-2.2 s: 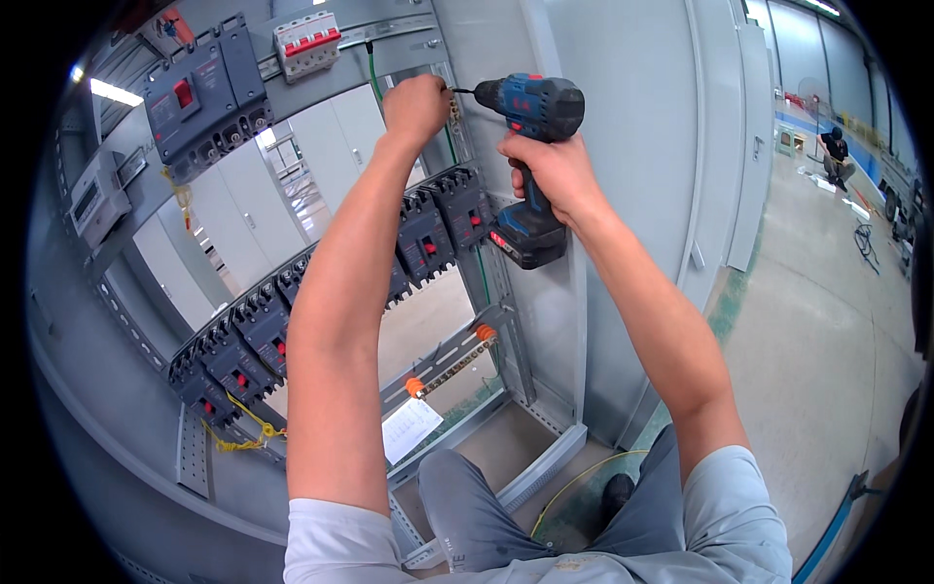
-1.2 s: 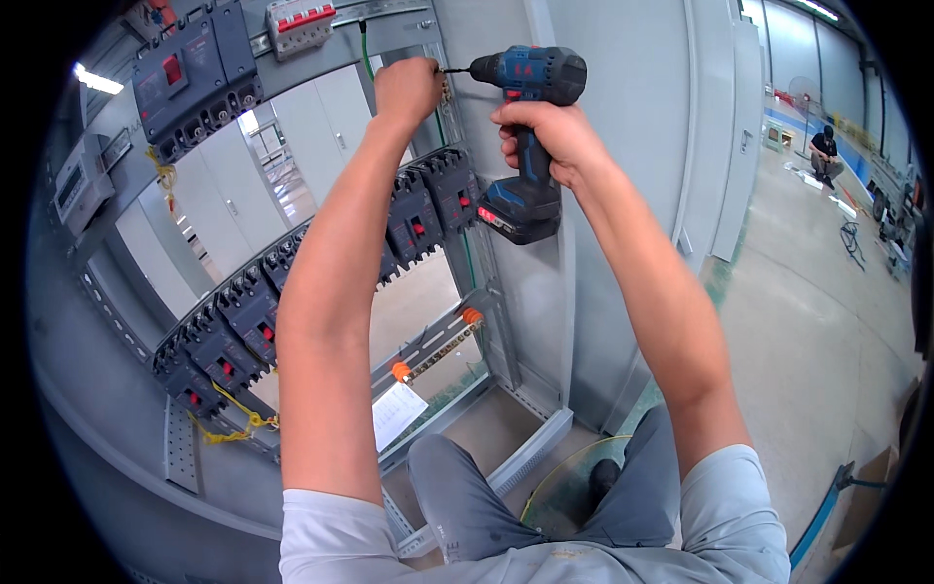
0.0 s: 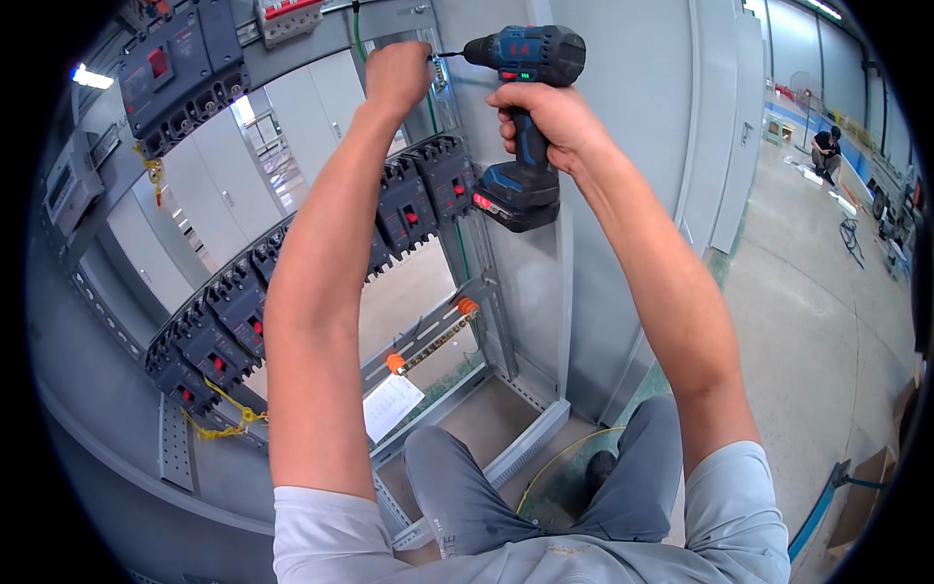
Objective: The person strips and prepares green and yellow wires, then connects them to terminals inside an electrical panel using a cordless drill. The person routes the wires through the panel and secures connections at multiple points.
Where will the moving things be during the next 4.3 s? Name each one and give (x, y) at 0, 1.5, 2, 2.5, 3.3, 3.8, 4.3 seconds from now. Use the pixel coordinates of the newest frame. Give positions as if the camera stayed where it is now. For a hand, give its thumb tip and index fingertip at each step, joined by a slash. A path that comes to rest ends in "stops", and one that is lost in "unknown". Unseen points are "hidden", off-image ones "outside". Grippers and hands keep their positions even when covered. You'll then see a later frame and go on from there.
blue and black cordless drill: (527, 96) (522, 113) (530, 134) (527, 108) (671, 379) (674, 379) (668, 385)
short green wire: (359, 41) (367, 51) (364, 49) (361, 47) (363, 62) stops
left hand: (424, 65)/(426, 57) (423, 63)/(422, 59) (416, 62)/(413, 66) (414, 66)/(417, 66) (409, 54)/(406, 74) stops
right hand: (492, 95)/(502, 99) (483, 87)/(494, 90) (493, 84)/(503, 91) (486, 98)/(496, 95) (658, 393)/(653, 374) (660, 388)/(654, 370) (654, 395)/(650, 377)

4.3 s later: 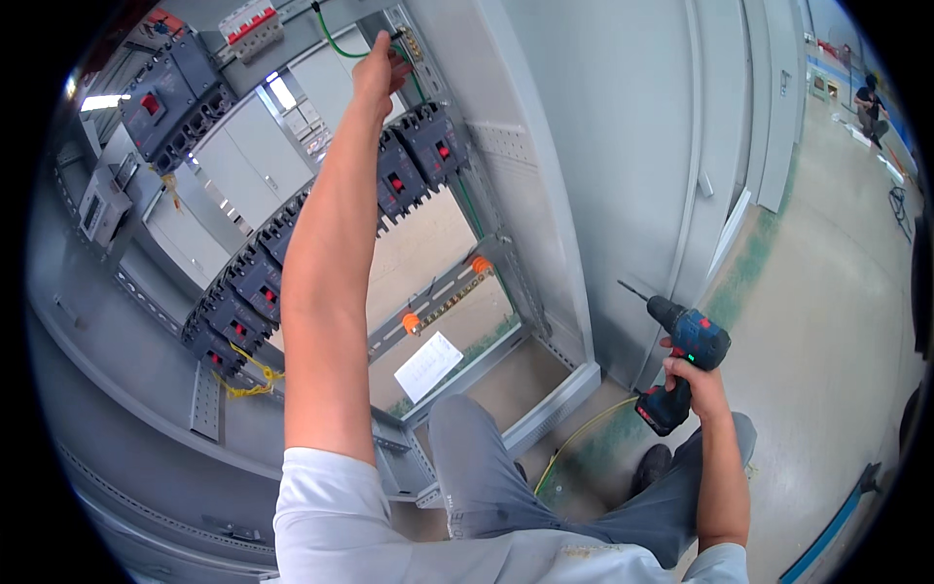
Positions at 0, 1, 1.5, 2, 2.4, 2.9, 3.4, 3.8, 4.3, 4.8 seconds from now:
blue and black cordless drill: (686, 353) (687, 347) (690, 351) (694, 348) (696, 352) (696, 354) (660, 398) (652, 452) (643, 458) (630, 430)
long green and yellow wire: (468, 209) (468, 209) (469, 202) (464, 203) (466, 212) (475, 212) (486, 213) (486, 213) (486, 213) (502, 222)
left hand: (385, 32)/(395, 51) (384, 52)/(394, 53) (372, 44)/(395, 42) (377, 46)/(395, 44) (416, 75)/(417, 80) (429, 68)/(430, 75) (531, 362)/(532, 354) (504, 286)/(501, 278) (484, 250)/(484, 249) (501, 239)/(509, 236)
right hand: (670, 364)/(668, 344) (668, 363)/(669, 342) (675, 366)/(676, 346) (679, 361)/(679, 342) (679, 366)/(680, 346) (681, 364)/(682, 346) (656, 419)/(663, 406) (657, 460)/(657, 450) (640, 464)/(642, 461) (509, 297)/(517, 276)

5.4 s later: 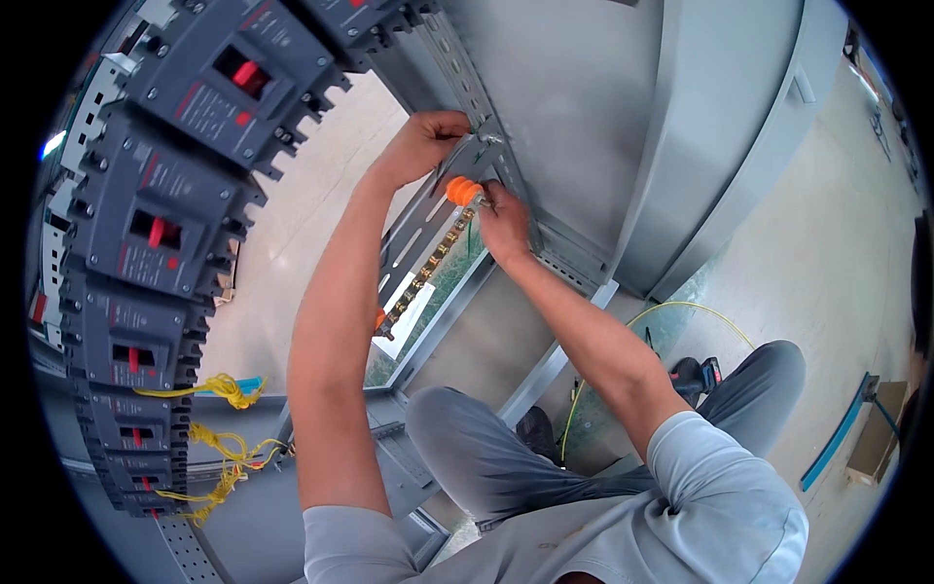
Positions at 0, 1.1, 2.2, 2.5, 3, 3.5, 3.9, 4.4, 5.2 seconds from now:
long green and yellow wire: (470, 134) (444, 158) (467, 129) (452, 131) (414, 178) (408, 166) (414, 151) (410, 172) (374, 250)
left hand: (462, 147)/(473, 137) (466, 143)/(478, 125) (456, 137)/(463, 130) (453, 141)/(457, 135) (420, 164)/(433, 173) (410, 167)/(415, 179) (421, 174)/(412, 180) (392, 187)/(405, 191) (350, 277)/(357, 279)
right hand: (478, 187)/(480, 191) (466, 205)/(441, 190) (500, 151)/(466, 160) (485, 154)/(455, 162) (413, 148)/(422, 135) (419, 156)/(435, 150) (417, 159)/(430, 149) (420, 145)/(434, 142) (414, 148)/(447, 122)

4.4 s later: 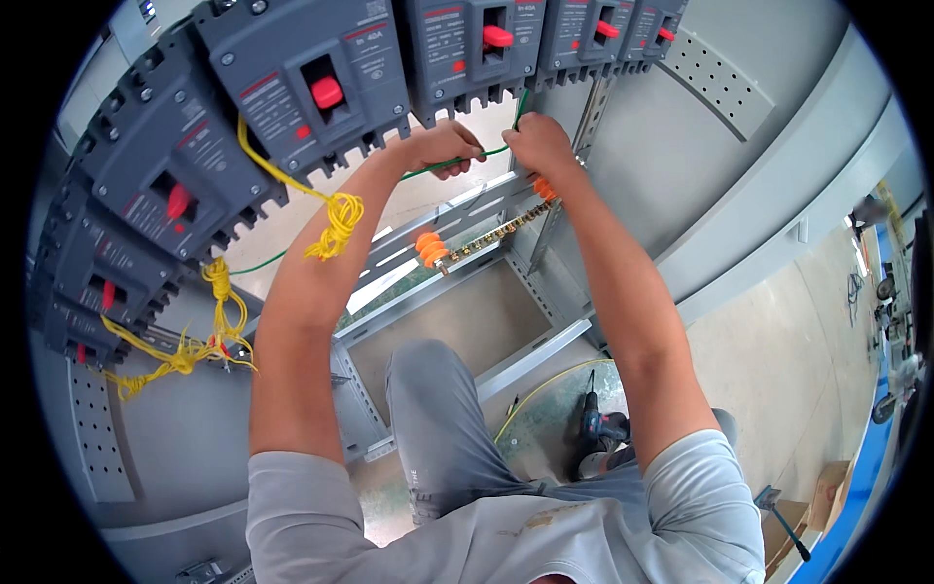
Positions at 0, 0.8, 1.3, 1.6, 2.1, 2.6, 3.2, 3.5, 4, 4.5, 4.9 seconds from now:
long green and yellow wire: (496, 150) (443, 194) (420, 196) (436, 190) (464, 183) (463, 184) (460, 185) (449, 191) (400, 216) (333, 248) (324, 258)
left hand: (477, 155)/(481, 164) (406, 208)/(405, 213) (408, 203)/(409, 203) (402, 203)/(404, 200) (442, 186)/(443, 183) (439, 182)/(435, 179) (418, 197)/(420, 192) (409, 202)/(414, 196) (358, 232)/(359, 233) (323, 258)/(328, 255) (310, 266)/(311, 263)
right hand: (512, 135)/(519, 139) (519, 135)/(550, 131) (427, 189)/(440, 193) (486, 138)/(498, 131) (527, 113)/(526, 106) (552, 103)/(551, 100) (588, 98)/(585, 88) (509, 123)/(507, 106) (431, 198)/(440, 194) (340, 253)/(342, 242) (334, 255)/(337, 248)

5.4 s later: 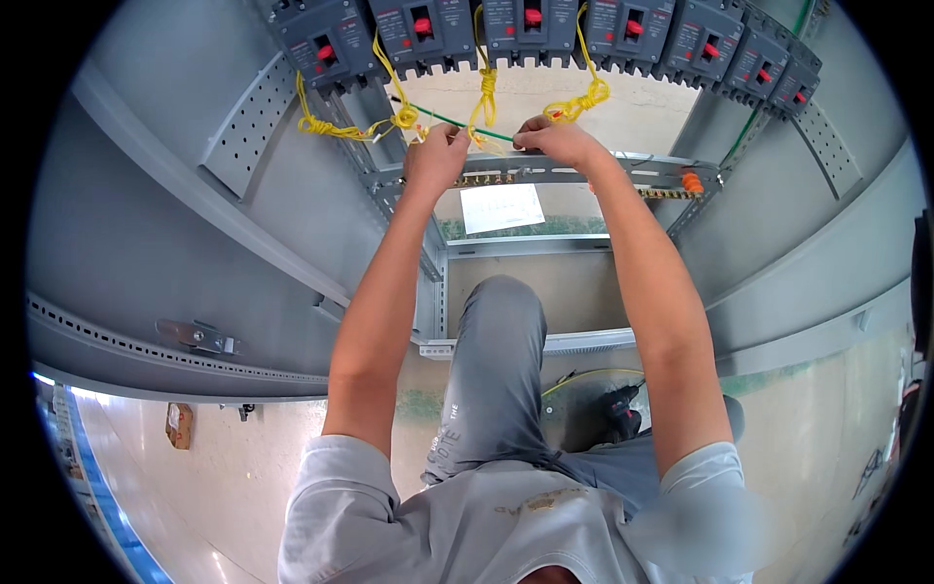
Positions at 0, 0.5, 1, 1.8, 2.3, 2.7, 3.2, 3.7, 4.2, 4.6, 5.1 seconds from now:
long green and yellow wire: (504, 139) (503, 136) (505, 139) (504, 148) (504, 145) (504, 139) (500, 139) (495, 133) (502, 132) (504, 125) (506, 119)
left hand: (467, 132)/(453, 140) (463, 118)/(459, 122) (471, 119)/(468, 122) (500, 119)/(493, 118) (510, 105)/(500, 113) (511, 127)/(504, 135) (516, 79)/(524, 80) (507, 89)/(505, 80) (470, 37)/(495, 43) (481, 70)/(499, 75) (512, 146)/(506, 137)
right hand: (516, 143)/(520, 147) (518, 140)/(523, 147) (512, 140)/(520, 149) (514, 151)/(519, 143) (511, 149)/(513, 148) (513, 145)/(516, 143) (504, 145)/(509, 147) (496, 142)/(512, 152) (496, 145)/(511, 151) (494, 147)/(513, 153) (502, 145)/(508, 146)

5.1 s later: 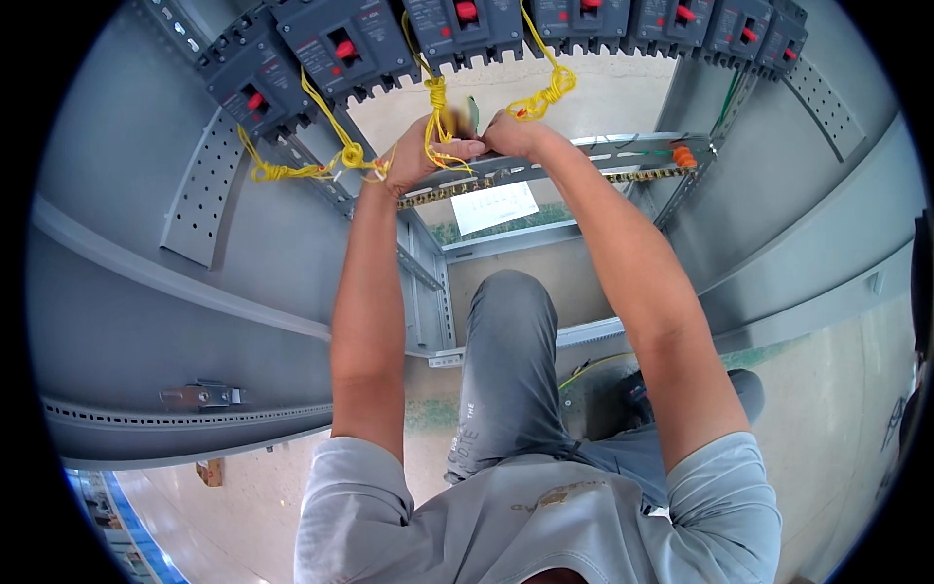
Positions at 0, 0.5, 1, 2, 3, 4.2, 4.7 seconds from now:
blue and black cordless drill: (638, 394) (638, 394) (638, 394) (638, 394) (648, 402) (531, 345) (529, 323)
left hand: (483, 149)/(476, 140) (484, 157)/(460, 138) (478, 164)/(482, 153) (468, 147)/(463, 136) (482, 157)/(482, 146) (493, 160)/(488, 162) (494, 163)/(490, 166)
right hand: (475, 146)/(483, 145) (467, 149)/(467, 147) (471, 153)/(479, 150) (480, 143)/(471, 138) (639, 411)/(652, 395) (516, 321)/(542, 293) (512, 302)/(539, 277)

